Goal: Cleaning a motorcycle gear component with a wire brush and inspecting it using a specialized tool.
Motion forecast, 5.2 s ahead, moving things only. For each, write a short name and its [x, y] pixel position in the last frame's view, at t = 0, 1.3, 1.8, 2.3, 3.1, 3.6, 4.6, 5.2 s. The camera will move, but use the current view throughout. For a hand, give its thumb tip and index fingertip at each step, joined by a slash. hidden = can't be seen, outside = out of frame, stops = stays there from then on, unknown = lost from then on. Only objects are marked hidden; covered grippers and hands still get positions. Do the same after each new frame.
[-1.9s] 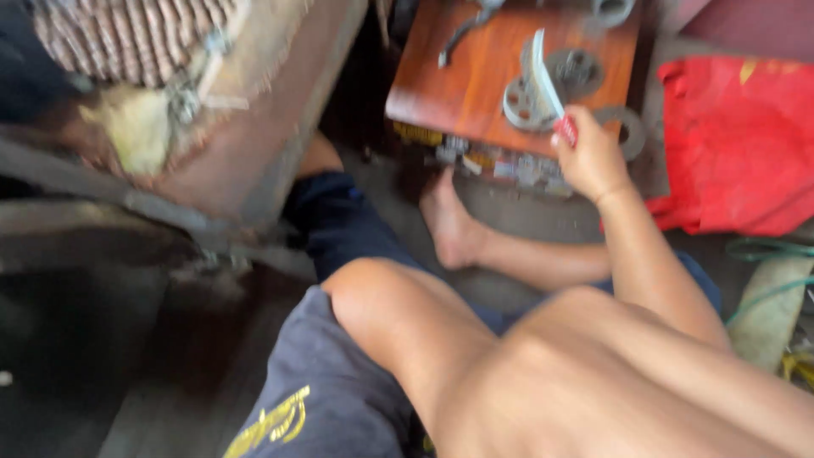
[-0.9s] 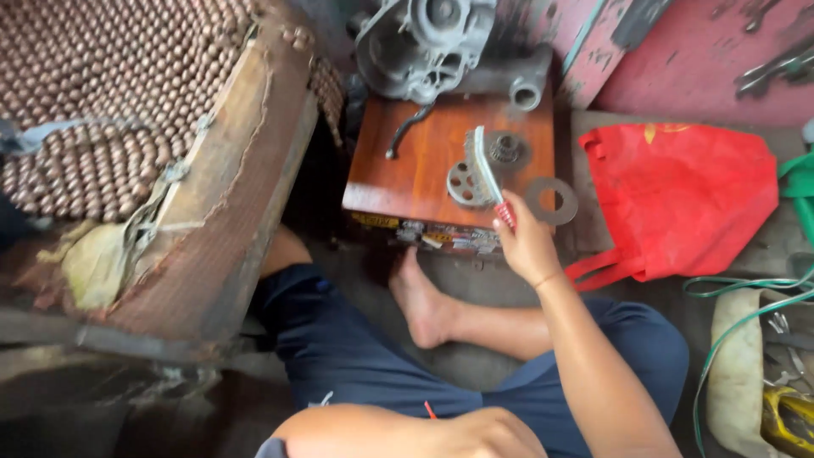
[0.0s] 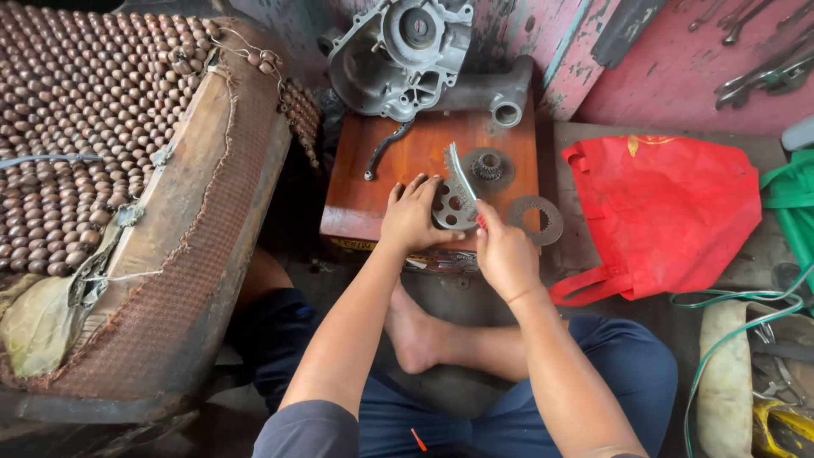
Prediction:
wire brush with red handle: [467, 187] [449, 191] [437, 187] [437, 190] [440, 186] [440, 191] [443, 201] [472, 176]
right hand: [484, 234]/[478, 205] [468, 231]/[462, 201] [452, 224]/[450, 195] [455, 228]/[452, 197] [457, 224]/[454, 195] [457, 230]/[454, 200] [465, 244]/[459, 215] [486, 217]/[484, 188]

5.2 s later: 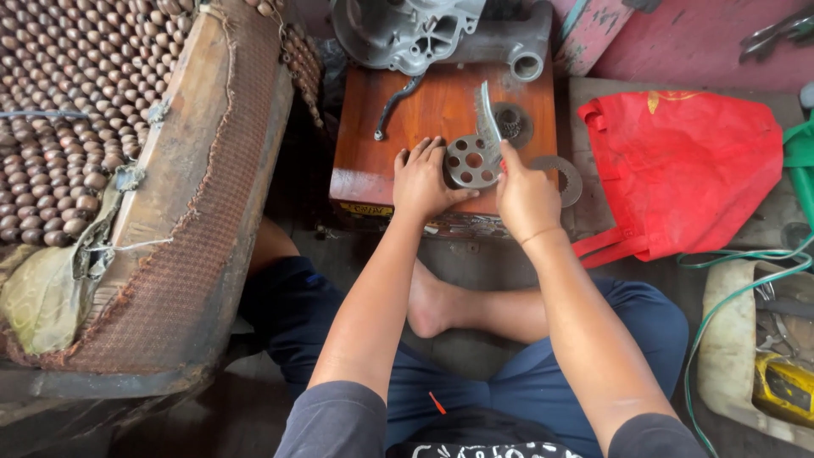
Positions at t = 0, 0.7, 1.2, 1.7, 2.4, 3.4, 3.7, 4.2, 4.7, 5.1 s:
wire brush with red handle: [492, 131] [546, 179] [515, 212] [515, 204] [517, 220] [517, 222] [518, 213] [518, 224] stops
round metal gear with holes: [472, 163] [468, 170] [464, 189] [468, 188] [470, 182] [479, 186] stops
left hand: [475, 195]/[445, 148] [470, 207]/[468, 168] [479, 215]/[475, 163] [485, 195]/[465, 169] [484, 182]/[465, 175] [494, 185]/[471, 179] stops
right hand: [507, 176]/[504, 145] [548, 221]/[554, 192] [521, 247]/[521, 226] [513, 236]/[517, 203] [520, 260]/[521, 222] [514, 251]/[521, 222] [513, 239]/[524, 210] [512, 250]/[522, 222] [518, 257]/[527, 227] [517, 255]/[526, 226]

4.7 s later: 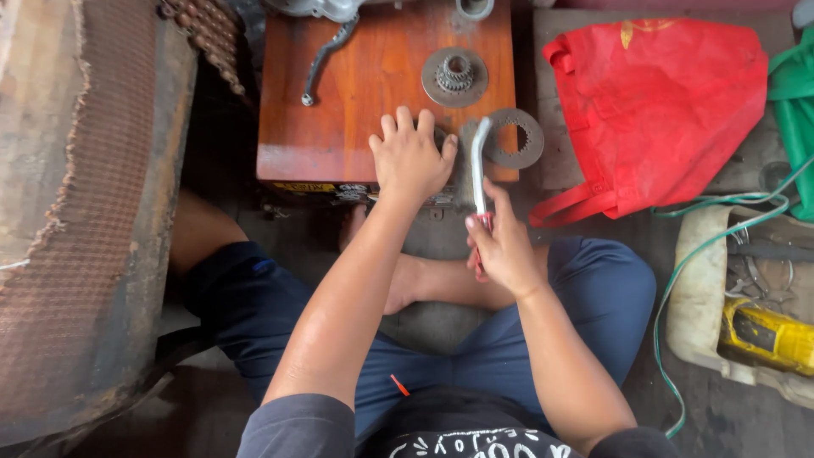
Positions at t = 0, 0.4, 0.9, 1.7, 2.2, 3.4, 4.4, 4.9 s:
wire brush with red handle: [478, 186] [478, 183] [477, 167] [474, 167] [475, 173] [477, 184] [477, 171] [478, 178]
right hand: [473, 221]/[484, 186] [473, 219]/[483, 184] [471, 204]/[484, 163] [467, 200]/[479, 167] [470, 206]/[482, 172] [472, 218]/[482, 180] [474, 207]/[483, 169] [475, 214]/[483, 176]

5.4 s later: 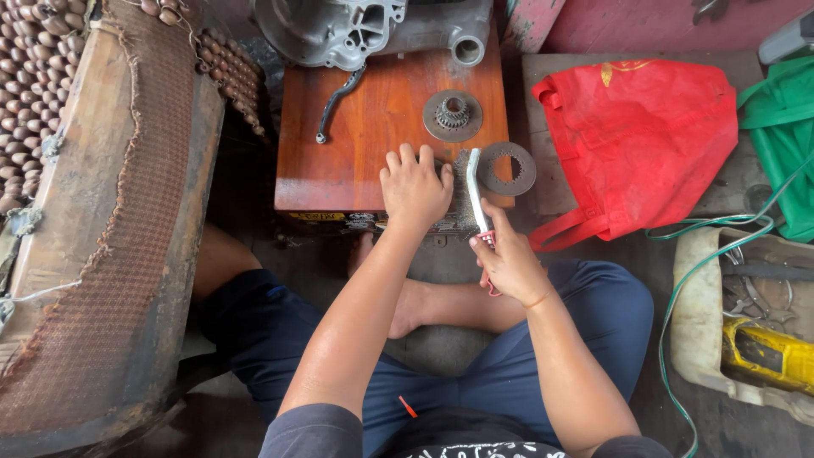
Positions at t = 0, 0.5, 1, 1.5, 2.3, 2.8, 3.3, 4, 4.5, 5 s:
right hand: [475, 244]/[481, 207] [470, 230]/[480, 194] [475, 240]/[480, 206] [475, 246]/[482, 208] [476, 239]/[481, 195] [473, 249]/[479, 200] [469, 250]/[480, 198] [462, 232]/[476, 180] [466, 241]/[475, 188] [467, 250]/[476, 196]

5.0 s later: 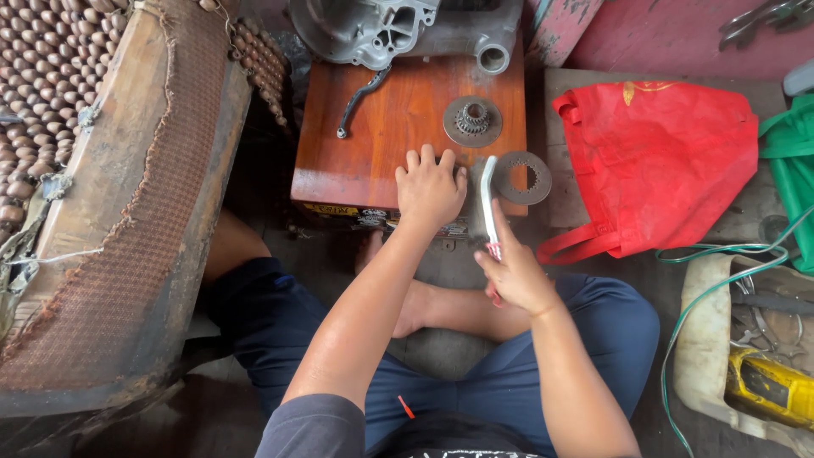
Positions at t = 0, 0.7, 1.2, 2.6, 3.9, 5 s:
wire brush with red handle: [488, 218] [483, 199] [481, 207] [486, 215] [478, 226] [476, 225]
left hand: [460, 171]/[447, 174] [460, 169]/[445, 171] [459, 168]/[444, 171] [455, 167]/[444, 170] [449, 156]/[432, 160] [453, 162]/[439, 165]
right hand: [480, 257]/[493, 204] [467, 234]/[494, 184] [462, 244]/[492, 195] [481, 262]/[491, 201] [468, 266]/[484, 208] [465, 252]/[485, 211]

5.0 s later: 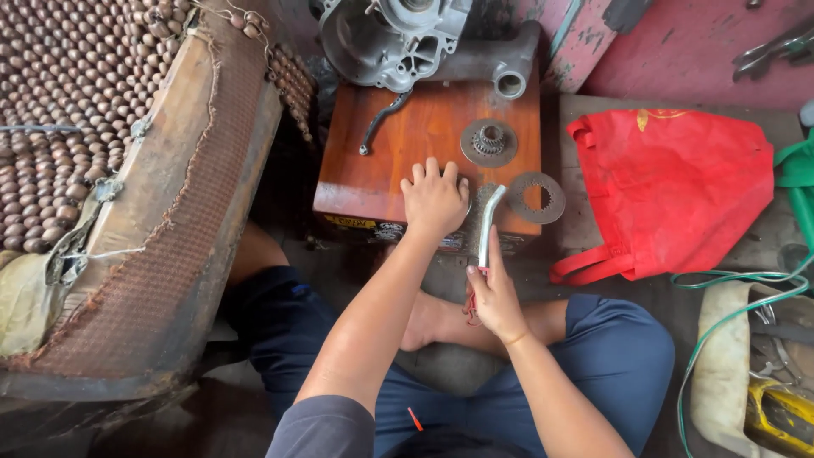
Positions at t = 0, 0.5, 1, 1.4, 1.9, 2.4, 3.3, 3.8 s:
wire brush with red handle: [485, 242] [488, 224] [477, 250] [487, 227] [481, 240] [486, 227] [491, 216] [493, 210]
right hand: [474, 268]/[493, 229] [470, 248]/[499, 209] [448, 279]/[484, 234] [465, 254]/[496, 211] [455, 269]/[492, 226] [461, 248]/[496, 207] [478, 240]/[499, 202] [480, 235]/[503, 198]

